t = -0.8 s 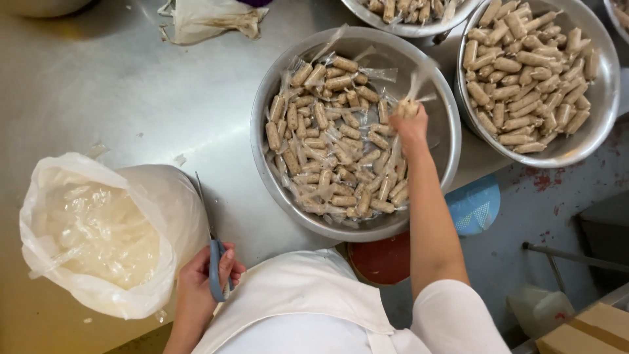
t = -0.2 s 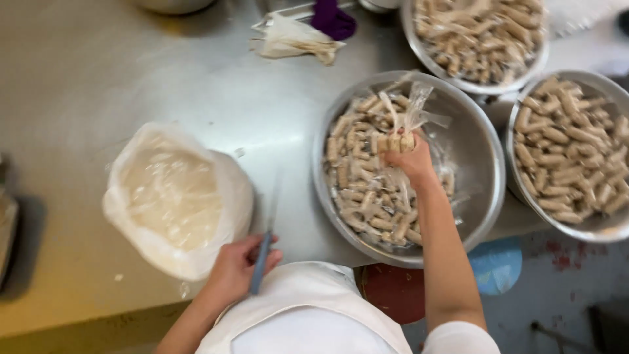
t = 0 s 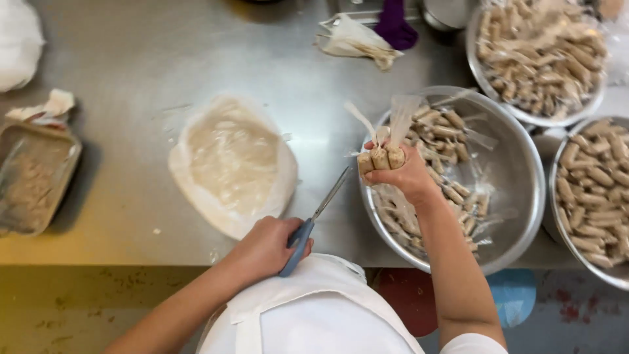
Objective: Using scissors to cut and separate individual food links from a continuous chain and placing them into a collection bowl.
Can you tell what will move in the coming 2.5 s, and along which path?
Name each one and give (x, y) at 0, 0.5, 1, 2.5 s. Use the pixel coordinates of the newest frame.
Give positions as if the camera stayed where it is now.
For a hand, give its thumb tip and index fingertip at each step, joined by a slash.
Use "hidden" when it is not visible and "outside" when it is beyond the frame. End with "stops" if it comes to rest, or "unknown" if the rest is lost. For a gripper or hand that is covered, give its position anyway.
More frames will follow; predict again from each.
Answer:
blue-handled scissors: (310, 223) (224, 228) (209, 230) (180, 232)
bunch of plastic-wrapped sausage links: (381, 159) (278, 169) (268, 176) (280, 131)
left hand: (314, 247)/(302, 240) (226, 250)/(229, 248) (210, 254)/(210, 255) (182, 255)/(197, 257)
right hand: (364, 181)/(372, 152) (277, 194)/(276, 168) (275, 193)/(268, 170) (262, 139)/(265, 133)

